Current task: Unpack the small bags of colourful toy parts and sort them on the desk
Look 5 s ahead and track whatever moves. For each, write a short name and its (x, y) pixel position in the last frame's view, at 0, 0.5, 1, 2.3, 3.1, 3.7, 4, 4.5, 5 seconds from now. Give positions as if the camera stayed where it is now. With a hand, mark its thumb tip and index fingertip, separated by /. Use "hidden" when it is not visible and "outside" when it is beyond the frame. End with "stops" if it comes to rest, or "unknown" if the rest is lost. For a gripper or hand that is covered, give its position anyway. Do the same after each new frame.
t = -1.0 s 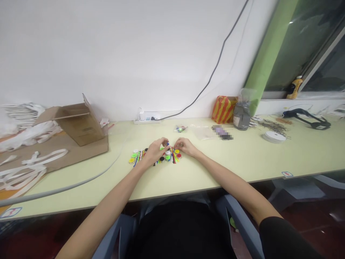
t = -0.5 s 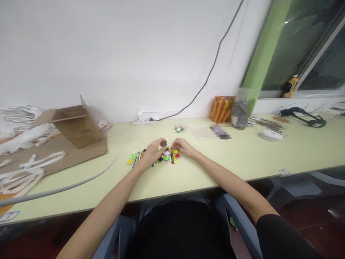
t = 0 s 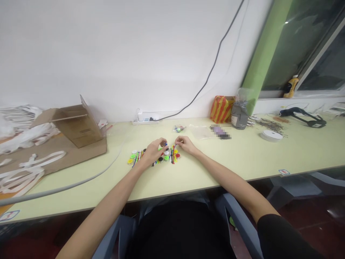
blue plastic disc: (166, 143) (166, 143) (166, 143) (167, 143) (166, 141) (166, 143) (171, 138) (188, 145) hidden
blue plastic stick: (173, 149) (173, 143) (172, 140) (170, 142) (170, 142) (168, 143) (170, 138) (187, 145) (188, 141)
left hand: (168, 147)/(167, 144) (168, 146)/(168, 144) (168, 147)/(167, 144) (170, 146)/(170, 142) (168, 143)/(168, 139) (168, 145)/(170, 142) (169, 145)/(170, 136) (165, 147)/(171, 141) (165, 147)/(171, 142)
right hand: (176, 143)/(176, 144) (178, 138)/(179, 139) (179, 137)/(176, 137) (173, 141)/(175, 140) (174, 140)/(174, 140) (172, 143)/(172, 144) (178, 137)/(177, 139) (193, 139)/(191, 140) (191, 143)/(190, 142)

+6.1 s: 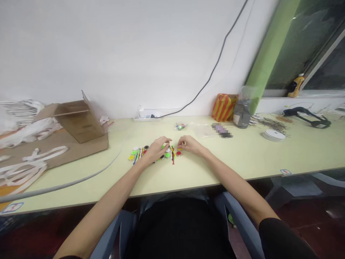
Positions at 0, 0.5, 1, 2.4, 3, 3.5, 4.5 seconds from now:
yellow plastic disc: (177, 149) (172, 146) (168, 143) (166, 138) (167, 138) (167, 141) hidden
yellow plastic stick: (175, 153) (175, 152) (175, 151) (167, 138) (165, 136) (165, 141) hidden
left hand: (170, 145)/(174, 142) (172, 146)/(174, 143) (171, 145)/(168, 143) (169, 141)/(169, 136) (170, 143)/(169, 137) (171, 142)/(171, 140) (165, 141)/(166, 128)
right hand: (178, 148)/(179, 149) (174, 145)/(174, 146) (173, 149)/(176, 152) (169, 142)/(170, 145) (171, 141)/(172, 143) (172, 142)/(174, 144) (187, 144)/(188, 144)

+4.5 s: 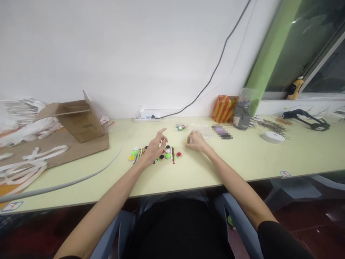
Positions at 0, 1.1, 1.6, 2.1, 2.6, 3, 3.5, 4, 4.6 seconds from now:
red plastic disc: (179, 155) (175, 143) (169, 140) (170, 141) (172, 142) (172, 141) (174, 141) (173, 143) (188, 147)
red plastic stick: (174, 157) (174, 157) (174, 156) (174, 141) (171, 140) (170, 141) (172, 141) (172, 141) (187, 147)
left hand: (166, 141)/(167, 128) (174, 148)/(175, 145) (169, 143)/(170, 142) (171, 145)/(171, 143) (173, 144)/(172, 145) (173, 143)/(173, 144) (175, 146)/(176, 144) (175, 147)/(174, 144) (169, 146)/(173, 147)
right hand: (187, 145)/(189, 145) (174, 143)/(174, 143) (174, 155)/(172, 156) (175, 141)/(175, 142) (174, 141)/(174, 141) (171, 148)/(171, 142) (174, 143)/(174, 143) (174, 142)/(173, 143) (185, 143)/(188, 147)

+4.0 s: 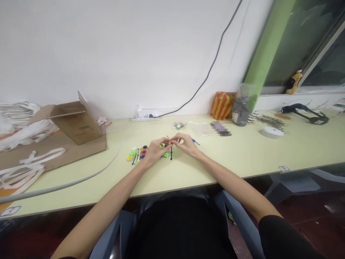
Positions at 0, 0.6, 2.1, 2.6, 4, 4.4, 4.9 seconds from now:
red plastic disc: (170, 142) (186, 145) hidden hidden hidden hidden hidden
red plastic stick: (170, 140) (186, 145) hidden hidden hidden hidden hidden
green plastic disc: (166, 154) (166, 154) (168, 143) (167, 139) (170, 142) stops
green plastic stick: hidden hidden hidden (177, 150) (168, 145) stops
left hand: (173, 145)/(172, 143) (167, 145)/(171, 146) (166, 140)/(170, 143) (168, 142)/(168, 138) (173, 147)/(172, 141) (173, 148)/(175, 139) (170, 145)/(172, 140)
right hand: (171, 141)/(170, 142) (183, 142)/(186, 145) (168, 144)/(168, 145) (176, 147)/(174, 147) (171, 142)/(174, 143) stops

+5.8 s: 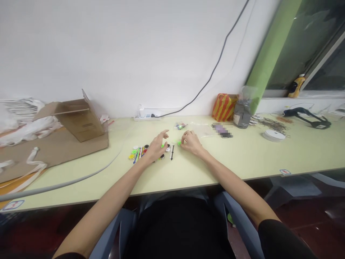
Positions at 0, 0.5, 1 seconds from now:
left hand: (166, 143)/(169, 131) (165, 143)/(169, 132) (160, 145)/(169, 139)
right hand: (181, 145)/(182, 145) (182, 143)/(182, 143) (173, 146)/(168, 144)

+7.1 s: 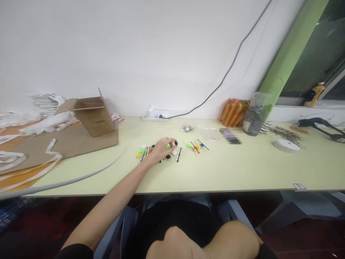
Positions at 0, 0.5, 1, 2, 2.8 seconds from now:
black plastic stick: (179, 155) (179, 155) (179, 156) (180, 141) (180, 142)

